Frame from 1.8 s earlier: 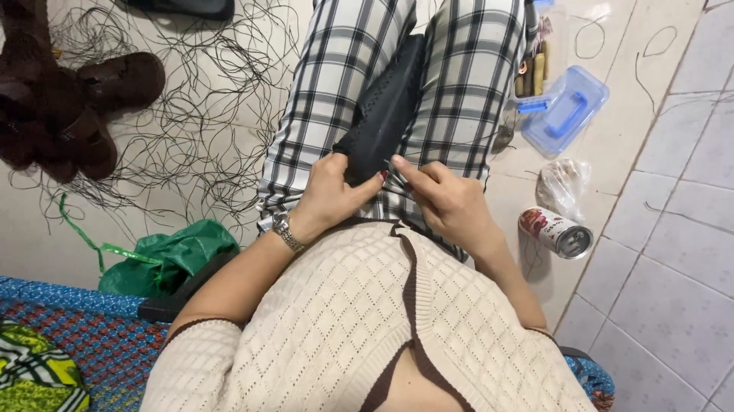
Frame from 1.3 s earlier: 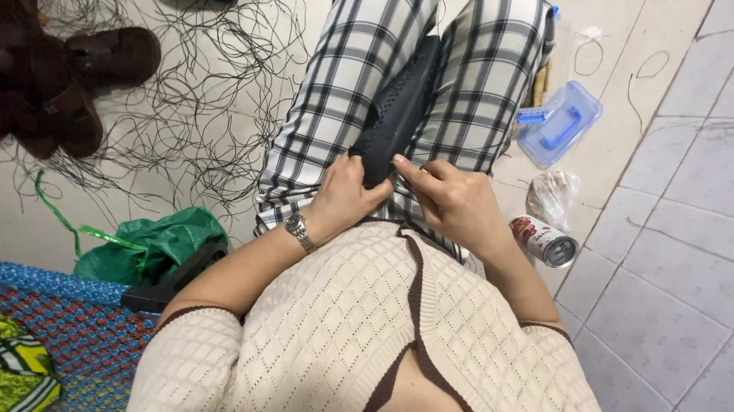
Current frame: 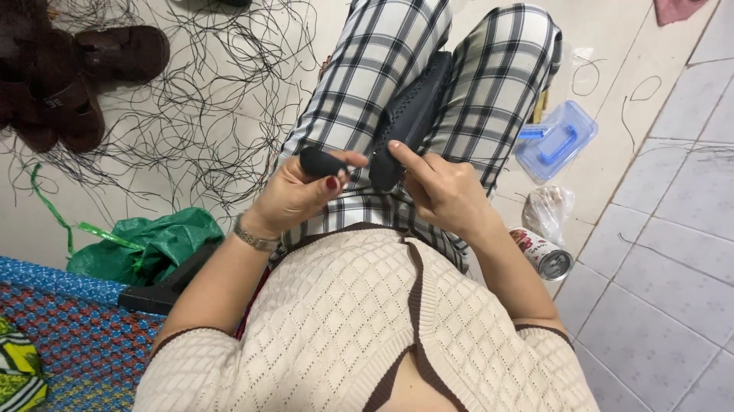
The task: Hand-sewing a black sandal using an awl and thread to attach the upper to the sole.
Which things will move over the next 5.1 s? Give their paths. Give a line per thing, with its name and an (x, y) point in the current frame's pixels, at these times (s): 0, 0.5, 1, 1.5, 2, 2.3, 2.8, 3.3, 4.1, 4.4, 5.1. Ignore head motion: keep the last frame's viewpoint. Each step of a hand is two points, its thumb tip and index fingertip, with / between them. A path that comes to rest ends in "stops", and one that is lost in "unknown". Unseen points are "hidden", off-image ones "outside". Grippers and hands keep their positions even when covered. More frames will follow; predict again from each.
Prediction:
black sandal with stitched ribbed sole: (411, 118) (409, 117) (403, 121) (428, 118) (445, 100) (409, 95) (431, 89) (453, 104) (500, 146) (497, 128) (497, 128)
wooden-handled awl: (396, 160) (405, 175) (420, 200) (447, 199) (580, 190) (555, 188) (527, 186) stops
red thread snips: hidden hidden hidden hidden (512, 111) (512, 111) (545, 98) (598, 77) (606, 178) (537, 292) (545, 155)
length of black sewing thread: hidden hidden hidden hidden hidden hidden hidden hidden (552, 161) (555, 155) (579, 137)
left hand: (341, 182)/(346, 171) (384, 189)/(368, 167) (378, 172)/(364, 165) (399, 175)/(386, 157) (415, 160)/(399, 114) (345, 139)/(335, 96) (365, 130)/(366, 80) (383, 145)/(382, 105) (430, 157)/(414, 90) (555, 162)/(568, 142) (566, 91)/(604, 120)
right hand: (412, 172)/(390, 140) (403, 175)/(394, 145) (438, 209)/(424, 198) (435, 205)/(445, 169) (584, 175)/(596, 158) (528, 168)/(526, 163) (501, 133)/(514, 120) (563, 88)/(570, 64) (550, 174)/(553, 170) (521, 252)/(507, 243) (531, 161)/(549, 141)

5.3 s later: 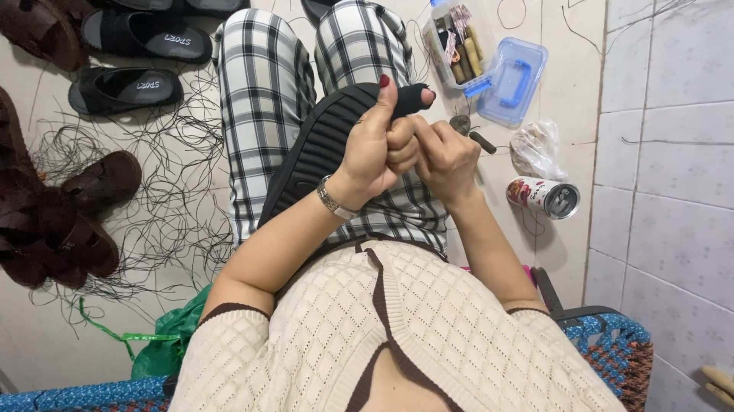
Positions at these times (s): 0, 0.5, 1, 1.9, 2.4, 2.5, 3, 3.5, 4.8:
black sandal with stitched ribbed sole: (318, 149) (318, 149) (318, 149) (324, 143) (313, 144) (310, 148) (313, 145) (300, 156) (282, 165)
red thread snips: (417, 130) (409, 123) (410, 121) (391, 138) (389, 138) (392, 136) (378, 148) (343, 182) (275, 228)
length of black sewing thread: (412, 114) (404, 118) (404, 117) (280, 287) (283, 274) (281, 280) hidden hidden (225, 293)
left hand: (384, 84)/(430, 96) (373, 87)/(406, 101) (377, 90)/(386, 116) (296, 212)/(282, 224) (280, 210)/(277, 208) (276, 218)/(278, 219) (285, 202)/(282, 222) (239, 235)/(247, 228) (227, 277)/(233, 259)
right hand: (415, 137)/(412, 115) (404, 129)/(406, 113) (404, 127)/(406, 110) (387, 150)/(379, 131) (384, 152)/(375, 134) (387, 151)/(378, 133) (370, 166)/(363, 146) (328, 194)/(320, 171) (260, 231)/(253, 223)

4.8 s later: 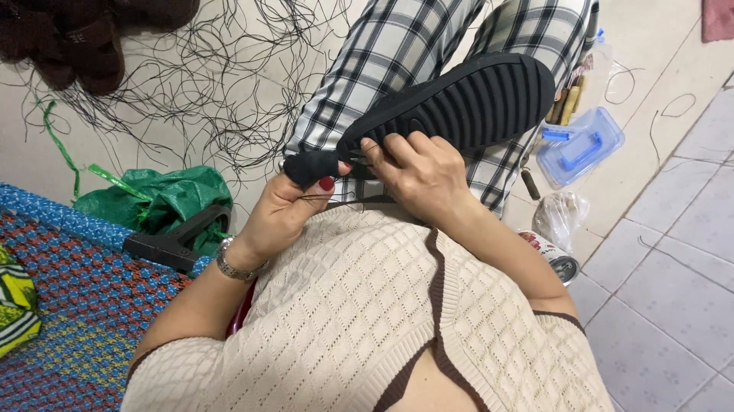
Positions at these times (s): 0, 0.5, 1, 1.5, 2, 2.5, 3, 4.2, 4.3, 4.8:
black sandal with stitched ribbed sole: (447, 111) (450, 112) (453, 114) (445, 124) outside outside stops
wooden-handled awl: (531, 184) (531, 184) (531, 184) (531, 184) (531, 184) (550, 222) (520, 200) (693, 186) (693, 216) (583, 215)
red thread snips: (359, 161) (358, 154) (397, 153) (538, 122) (539, 226) (480, 185) (480, 185) hidden hidden hidden
length of black sewing thread: (321, 197) (345, 209) (209, 103) hidden hidden hidden hidden hidden hidden hidden
left hand: (332, 183)/(350, 169) (345, 203)/(364, 189) (239, 113)/(243, 100) (373, 165)/(366, 149) outside (389, 12)/outside (510, 2)/outside outside outside (556, 119)/(558, 102)
right hand: (375, 158)/(373, 146) (367, 153)/(366, 150) (419, 154)/(415, 136) (547, 134)/(571, 104) (550, 224)/(547, 222) (521, 194)/(539, 183) (512, 202)/(517, 203) (650, 183)/(704, 153) (645, 201)/(732, 159) (539, 210)/(580, 172)

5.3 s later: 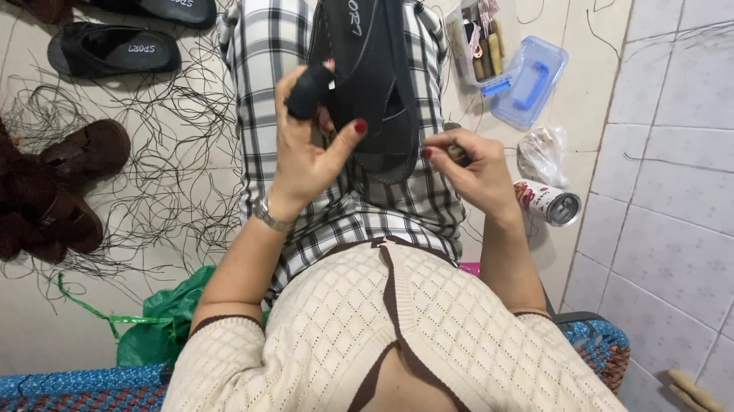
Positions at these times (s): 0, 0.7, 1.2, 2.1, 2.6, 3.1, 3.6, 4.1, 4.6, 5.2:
black cross-strap SPORT sandal: (367, 82) (383, 119) (389, 192) (392, 127) (380, 118) (379, 93) (389, 93) (394, 93) (376, 96) (376, 101)
wooden-handled awl: (456, 152) (491, 158) (466, 133) (447, 122) (420, 152) (431, 176) (436, 175) (432, 176) (425, 175) (421, 179)
left hand: (363, 122)/(332, 66) (355, 173)/(355, 166) (353, 201)/(371, 179) (82, 224)/(75, 204) (60, 149)/(43, 147) (386, 165)/(376, 166) (392, 201)/(388, 128) (393, 204)/(379, 112) (392, 205)/(385, 126) (388, 203)/(386, 132)
right hand: (433, 155)/(429, 138) (457, 164)/(479, 140) (432, 152)/(436, 127) (420, 138)/(408, 91) (405, 156)/(406, 111) (439, 190)/(417, 171) (442, 187)/(418, 167) (443, 186)/(415, 170) (438, 193)/(409, 165) (428, 188)/(404, 174)

